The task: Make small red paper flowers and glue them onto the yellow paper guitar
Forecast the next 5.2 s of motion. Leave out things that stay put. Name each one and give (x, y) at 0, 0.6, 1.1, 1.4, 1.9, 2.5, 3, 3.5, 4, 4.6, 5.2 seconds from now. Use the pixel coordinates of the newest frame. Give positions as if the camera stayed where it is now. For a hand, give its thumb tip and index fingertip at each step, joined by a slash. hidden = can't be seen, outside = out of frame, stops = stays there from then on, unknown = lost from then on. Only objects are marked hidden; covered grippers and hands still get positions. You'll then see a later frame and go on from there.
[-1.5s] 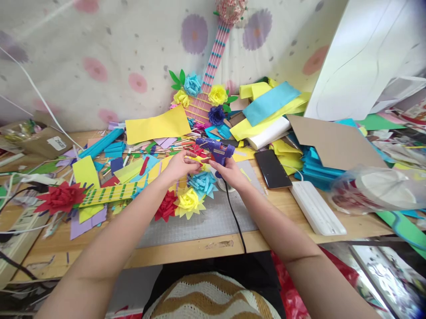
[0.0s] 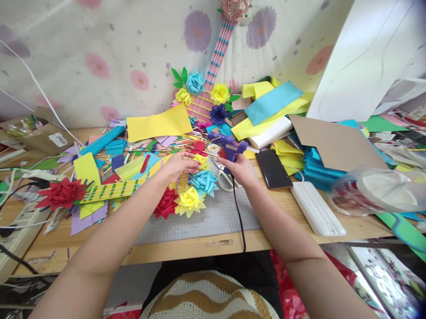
blue hot glue gun: (230, 147) (226, 153) (217, 161) (216, 161) (217, 161) stops
left hand: (201, 165)/(195, 157) (190, 165)/(186, 159) stops
right hand: (217, 158)/(220, 155) (220, 163)/(222, 165) (212, 170)/(215, 171) (212, 170)/(215, 170) (212, 170)/(214, 170) (213, 170)/(211, 167) stops

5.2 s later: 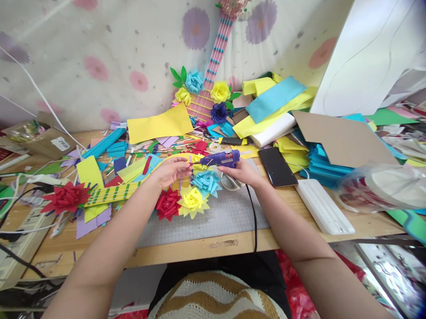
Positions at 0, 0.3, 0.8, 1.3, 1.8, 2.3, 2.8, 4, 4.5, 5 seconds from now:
blue hot glue gun: (222, 159) (224, 158) (242, 149) (242, 153) stops
yellow paper guitar: (177, 184) (177, 184) (177, 184) (171, 178) (173, 181) (178, 186) stops
small red paper flower: (191, 165) (191, 164) (178, 162) (182, 159) (185, 157) (188, 155) hidden hidden (193, 162) (193, 162)
left hand: (190, 165)/(188, 161) (189, 165)/(187, 160) (179, 163)/(174, 157) (154, 160)/(147, 158) (155, 164)/(148, 161) (185, 158)/(186, 147) (189, 159)/(197, 151) (190, 162)/(199, 153) (173, 149)/(176, 137) (156, 137)/(152, 138)
right hand: (217, 169)/(215, 165) (219, 168)/(218, 164) (236, 155)/(242, 158) stops

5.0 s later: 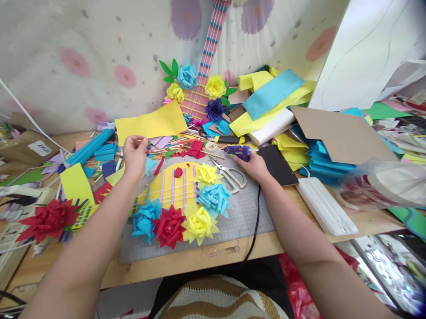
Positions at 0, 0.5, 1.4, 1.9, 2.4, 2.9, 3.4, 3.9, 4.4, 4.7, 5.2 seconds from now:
left hand: (146, 138)/(142, 139) (169, 165)/(165, 164) (172, 176)/(170, 164) (171, 178)/(169, 164) (171, 179)/(169, 163) (171, 178)/(169, 163) (171, 179)/(168, 164) (171, 166)/(172, 162) (187, 164)/(194, 158) stops
right hand: (234, 157)/(241, 158) (247, 148)/(254, 138) (191, 164)/(182, 159) (192, 163)/(184, 159) (192, 163)/(184, 158) (192, 164)/(184, 159) (206, 155)/(202, 151) (216, 158)/(216, 160) (216, 163)/(214, 163) stops

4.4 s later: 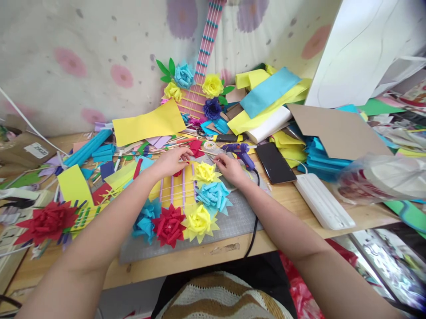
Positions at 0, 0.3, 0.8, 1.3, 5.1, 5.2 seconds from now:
right hand: (215, 162)/(213, 162) (216, 162)/(214, 162) (216, 163)/(213, 163) (217, 163)/(213, 163) (197, 156)/(192, 164) (199, 154)/(193, 162)

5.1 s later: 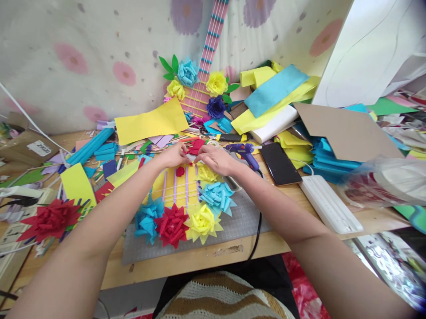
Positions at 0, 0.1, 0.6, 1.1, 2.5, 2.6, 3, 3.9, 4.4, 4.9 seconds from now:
left hand: (191, 164)/(189, 153) (192, 164)/(189, 152) (181, 163)/(174, 158) (182, 170)/(179, 169) (179, 173)/(178, 163) (179, 173)/(178, 164) (177, 173)/(179, 165) (180, 177)/(177, 163) stops
right hand: (200, 156)/(194, 164) (203, 154)/(196, 162) (223, 156)/(216, 164) (225, 159)/(219, 167) (182, 170)/(180, 169) (180, 172)/(179, 170) (180, 170)/(181, 170) (181, 168)/(183, 168) (183, 170)/(183, 173) (183, 170)/(182, 173)

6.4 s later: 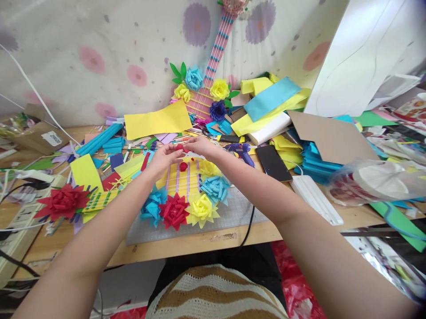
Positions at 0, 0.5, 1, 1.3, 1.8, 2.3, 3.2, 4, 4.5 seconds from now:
blue hot glue gun: (240, 149) (240, 149) (241, 150) (244, 139) (224, 157) (222, 159) (223, 157) (236, 144) (237, 145)
small red paper flower: (184, 151) (181, 155) (186, 155) (187, 158) (192, 160) (193, 162) (194, 161) (183, 152) (183, 158)
left hand: (184, 151)/(180, 149) (181, 156)/(178, 155) (187, 158)/(185, 158) (187, 158)/(186, 159) (191, 163)/(189, 164) (195, 163)/(191, 165) (195, 163)/(192, 165) (184, 153)/(181, 155) (184, 159)/(182, 161)
right hand: (183, 147)/(183, 150) (235, 121)/(232, 121) (236, 159)/(243, 158) (236, 149)/(237, 150) (220, 166)/(219, 163) (219, 168)/(217, 163) (218, 167)/(217, 162) (229, 149)/(227, 157) (231, 147)/(229, 153)

